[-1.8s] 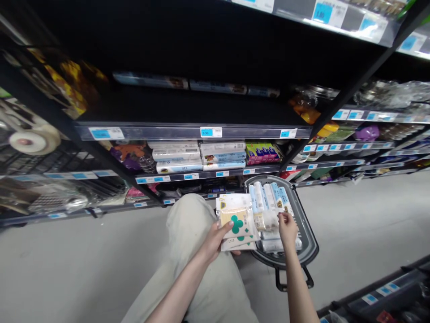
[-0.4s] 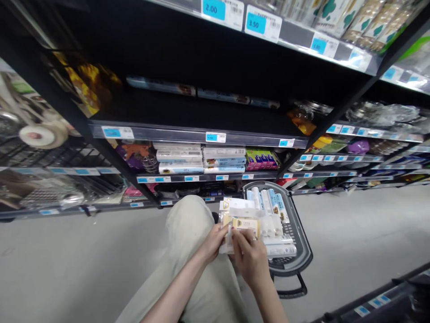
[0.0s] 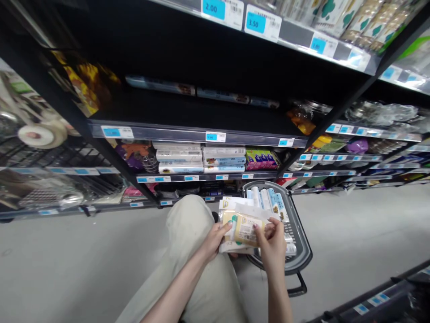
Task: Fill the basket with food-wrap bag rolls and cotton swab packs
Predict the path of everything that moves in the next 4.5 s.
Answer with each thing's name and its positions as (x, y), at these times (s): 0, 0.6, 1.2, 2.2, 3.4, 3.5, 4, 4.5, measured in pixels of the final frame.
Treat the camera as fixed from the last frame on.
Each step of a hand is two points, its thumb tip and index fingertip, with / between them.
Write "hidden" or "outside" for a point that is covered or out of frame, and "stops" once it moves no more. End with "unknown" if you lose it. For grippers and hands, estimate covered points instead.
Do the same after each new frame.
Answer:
cotton swab pack with green clover: (251, 228) (261, 224) (263, 223) (271, 222) hidden hidden hidden hidden
cotton swab pack with green clover: (236, 219) (235, 220) (236, 217) (239, 223) (233, 236) (252, 223) (263, 221) (264, 224)
right hand: (256, 224)/(267, 219) (276, 222)/(282, 221) (264, 226)/(264, 228) (250, 224)/(253, 227) (245, 229)/(250, 231) (267, 222)/(268, 224) (267, 225)/(266, 229) (276, 228)/(276, 232)

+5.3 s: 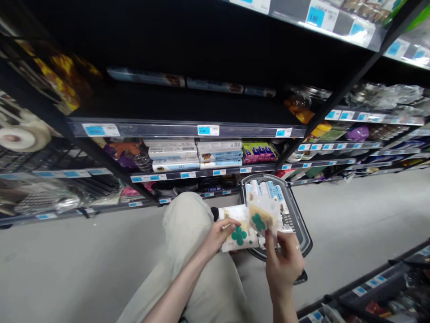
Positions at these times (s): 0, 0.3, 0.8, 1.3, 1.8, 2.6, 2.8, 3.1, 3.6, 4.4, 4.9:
stack of cotton swab packs with green clover: (236, 229) (236, 218) (235, 234) (234, 225) (236, 226) (237, 225) (236, 226) (236, 226) (238, 228) (236, 226) (237, 222)
cotton swab pack with green clover: (262, 216) (243, 225) (243, 231) (282, 215) (264, 228) (263, 231) (262, 232) (263, 230) hidden hidden hidden
cotton swab pack with green clover: (237, 231) (237, 230) (236, 229) (235, 228) (236, 229) (237, 229) (236, 229) (237, 230) (239, 233) (284, 225) (239, 242)
right hand: (267, 232)/(268, 237) (236, 243)/(231, 235) (258, 219)/(258, 208) (283, 221)/(284, 221) (263, 234)/(266, 238) (264, 234)/(267, 232) (263, 234)/(266, 233) (262, 235)/(265, 234) (253, 229)/(253, 226) (278, 235)/(283, 228) (233, 253)/(235, 235)

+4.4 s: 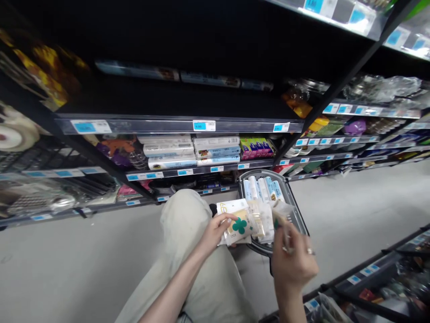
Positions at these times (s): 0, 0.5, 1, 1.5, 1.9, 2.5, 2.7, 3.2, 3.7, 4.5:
cotton swab pack with green clover: (282, 220) (237, 237) (240, 247) (282, 225) (267, 231) (261, 226) (261, 224) (259, 218) hidden hidden
left hand: (232, 218)/(236, 219) (234, 220)/(238, 218) (237, 225)/(241, 231) (235, 223)/(235, 225) (235, 221)/(235, 224) (234, 220)/(235, 224) (234, 220)/(235, 225) (234, 220)/(235, 224) (234, 221)/(234, 224) (237, 227)/(235, 214)
right hand: (276, 229)/(281, 223) (232, 249)/(233, 231) (250, 244)/(255, 245) (287, 229)/(288, 233) (269, 231)/(271, 235) (258, 227)/(260, 227) (257, 225)/(259, 225) (255, 223)/(258, 223) unknown

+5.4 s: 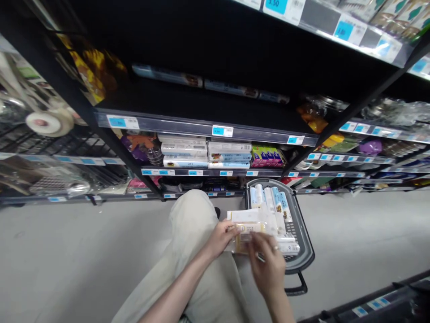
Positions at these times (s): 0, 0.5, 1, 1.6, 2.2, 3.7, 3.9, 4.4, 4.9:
stack of cotton swab packs with green clover: (242, 223) (240, 233) (243, 225) (245, 230) (241, 232) (242, 236) (242, 237) (240, 235) (241, 233)
cotton swab pack with green clover: (245, 232) (266, 232) (269, 228) (270, 232) hidden hidden hidden hidden hidden
cotton swab pack with green clover: hidden hidden (243, 226) (247, 230) (272, 232) (245, 242) (245, 243) (245, 240) (244, 238)
left hand: (243, 227)/(244, 233) (246, 231)/(245, 229) (245, 226)/(236, 210) (248, 233)/(238, 210) (246, 229)/(237, 209) (249, 237)/(241, 221) (248, 236)/(241, 220) (246, 231)/(238, 219) (244, 229)/(237, 217)
right hand: (250, 242)/(251, 229) (277, 229)/(280, 233) (268, 234)/(270, 237) (275, 225)/(277, 230) (279, 237)/(284, 234) (251, 244)/(258, 229) (251, 243)/(258, 228) (248, 242)/(255, 234) (248, 239)/(253, 232)

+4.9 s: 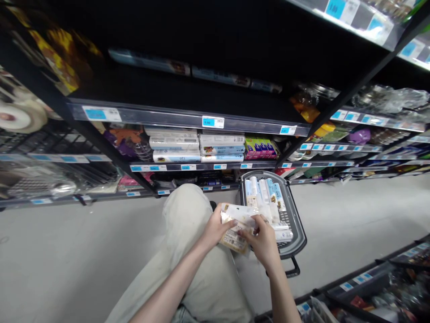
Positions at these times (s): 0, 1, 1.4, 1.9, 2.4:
stack of cotton swab packs with green clover: (234, 224) (233, 217) (233, 217) (233, 218) (236, 216)
cotton swab pack with green clover: (239, 229) (299, 223) (303, 225) (267, 220) (265, 217)
left hand: (238, 220)/(231, 208) (227, 208)/(227, 203) (227, 208)/(227, 203) (227, 208)/(227, 204) (236, 219)/(229, 203)
right hand: (242, 229)/(247, 223) (297, 232)/(299, 243) (301, 234)/(303, 246) (271, 224)/(273, 233) (266, 221)/(269, 224)

